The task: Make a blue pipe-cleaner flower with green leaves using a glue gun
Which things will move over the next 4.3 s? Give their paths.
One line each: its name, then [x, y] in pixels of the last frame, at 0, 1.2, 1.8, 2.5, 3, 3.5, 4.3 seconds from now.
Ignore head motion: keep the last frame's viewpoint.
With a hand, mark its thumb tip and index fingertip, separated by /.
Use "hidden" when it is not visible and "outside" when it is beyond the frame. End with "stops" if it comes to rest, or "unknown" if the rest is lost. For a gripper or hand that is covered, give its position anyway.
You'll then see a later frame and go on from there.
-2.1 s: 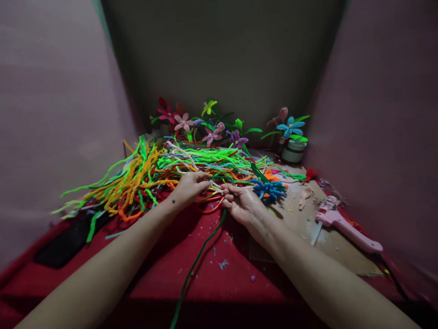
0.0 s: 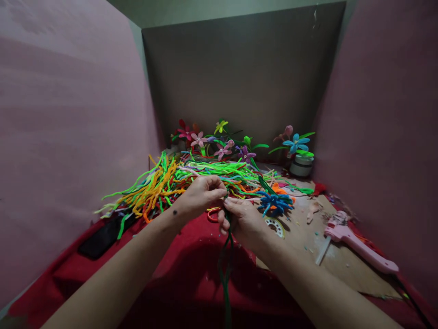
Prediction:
dark green pipe cleaners: [228, 243] [223, 236] [222, 224] [249, 224] [242, 207] [243, 202] [227, 186]
left hand: [232, 192]/[228, 195] [231, 186]/[231, 196] [237, 215]/[236, 229] [238, 243]/[234, 263] [229, 203]/[233, 204] [249, 206]/[244, 215] [228, 193]/[225, 201]

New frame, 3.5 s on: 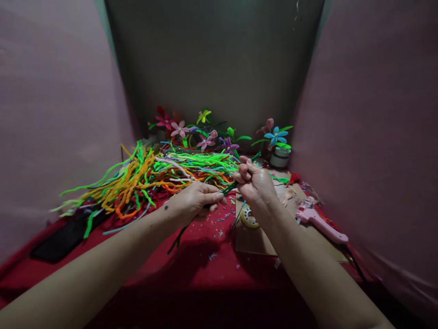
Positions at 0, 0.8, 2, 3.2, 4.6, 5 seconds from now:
dark green pipe cleaners: [223, 192] [207, 177] [217, 180] [216, 177] [212, 182] [208, 186]
left hand: [228, 195]/[224, 204] [208, 183]/[205, 192] [191, 196]/[184, 205] [214, 181]/[214, 179] [211, 184]/[203, 186] [208, 188]/[201, 188]
right hand: [244, 160]/[247, 158] [228, 165]/[228, 165] [227, 171]/[231, 175] [221, 175]/[225, 175] [213, 187]/[215, 179] [210, 191]/[207, 186]

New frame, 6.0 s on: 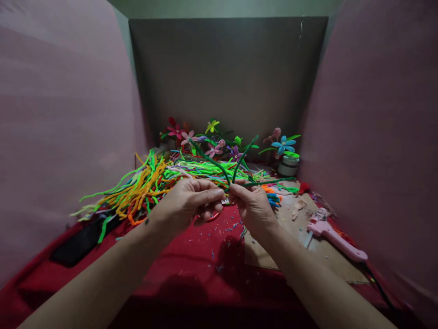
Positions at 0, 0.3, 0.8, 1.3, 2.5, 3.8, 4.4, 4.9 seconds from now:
dark green pipe cleaners: [230, 186] [225, 191] [210, 183] [209, 183] [212, 194] [209, 191] [204, 191] [212, 195]
left hand: [226, 191]/[224, 197] [231, 194]/[232, 189] [218, 181]/[215, 185] [214, 182]/[211, 181] [211, 192]/[209, 191] [213, 178]/[210, 184] [198, 178]/[198, 172] [216, 181]/[210, 184]
right hand: [231, 185]/[236, 185] [224, 194]/[228, 193] [235, 189]/[235, 196] [207, 201]/[212, 170] [210, 205]/[210, 219] [210, 201]/[208, 205] [214, 219]/[211, 227] [222, 213]/[216, 214]

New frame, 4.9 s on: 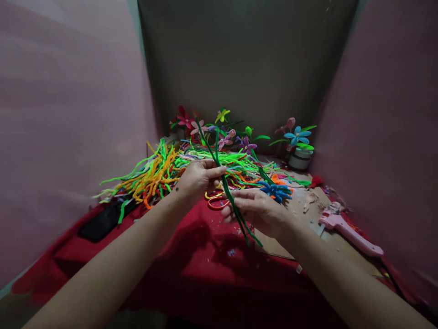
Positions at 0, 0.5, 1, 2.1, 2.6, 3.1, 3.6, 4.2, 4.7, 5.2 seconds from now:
dark green pipe cleaners: [224, 183] [230, 182] [229, 182] [220, 182] [224, 182] [229, 182] [232, 180] [230, 181] [227, 189] [237, 188]
left hand: [229, 169]/[222, 172] [236, 175]/[223, 179] [234, 174]/[224, 181] [221, 167]/[218, 173] [225, 172]/[218, 177] [230, 174]/[221, 185] [229, 179]/[232, 178] [224, 184]/[221, 190] [232, 188]/[217, 197] [236, 188]/[235, 192]
right hand: [235, 200]/[228, 201] [229, 183]/[231, 188] [231, 187]/[232, 190] [224, 200]/[223, 206] [223, 185]/[226, 187] [231, 182]/[233, 187] [234, 181]/[236, 186] [230, 186]/[236, 193] [236, 198]/[227, 197] [240, 191]/[241, 200]

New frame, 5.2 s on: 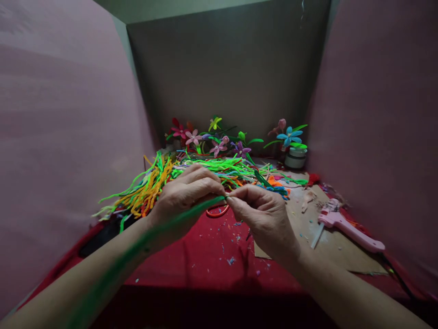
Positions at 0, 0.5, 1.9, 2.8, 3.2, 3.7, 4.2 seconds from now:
dark green pipe cleaners: [225, 196] [217, 187] [224, 197] [223, 205] [222, 206] [222, 209] [225, 210]
left hand: [223, 197]/[224, 201] [217, 183]/[211, 194] [223, 190]/[216, 197] [220, 186]/[217, 195] [218, 185]/[215, 194] [216, 184]/[213, 192] [222, 186]/[218, 196]
right hand: [229, 199]/[230, 208] [225, 197]/[218, 202] [227, 187]/[224, 186] [218, 195]/[219, 201] [216, 193]/[222, 202] [212, 194]/[214, 203] [216, 198]/[215, 204]

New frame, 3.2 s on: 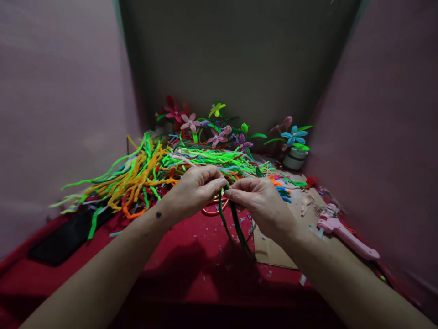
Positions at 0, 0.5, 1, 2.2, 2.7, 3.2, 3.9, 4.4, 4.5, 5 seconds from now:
dark green pipe cleaners: [231, 208] [230, 211] [233, 213] [235, 212] [231, 210] [229, 212] [234, 215] [236, 217] [234, 214] [236, 209]
left hand: [227, 182]/[222, 193] [224, 181]/[220, 190] [231, 184]/[224, 194] [230, 189]/[219, 204] [230, 193]/[217, 204] [231, 192]/[225, 203] [230, 186]/[222, 202] [231, 186]/[224, 199] [229, 185]/[222, 199] [233, 190]/[229, 200]
right hand: [225, 192]/[232, 204] [220, 193]/[221, 204] [223, 197]/[221, 205] [230, 210]/[233, 214] [233, 219]/[234, 217] [228, 219]/[237, 223] [226, 209]/[228, 220] [223, 204]/[222, 211] [225, 205]/[224, 212] [228, 204]/[226, 213]

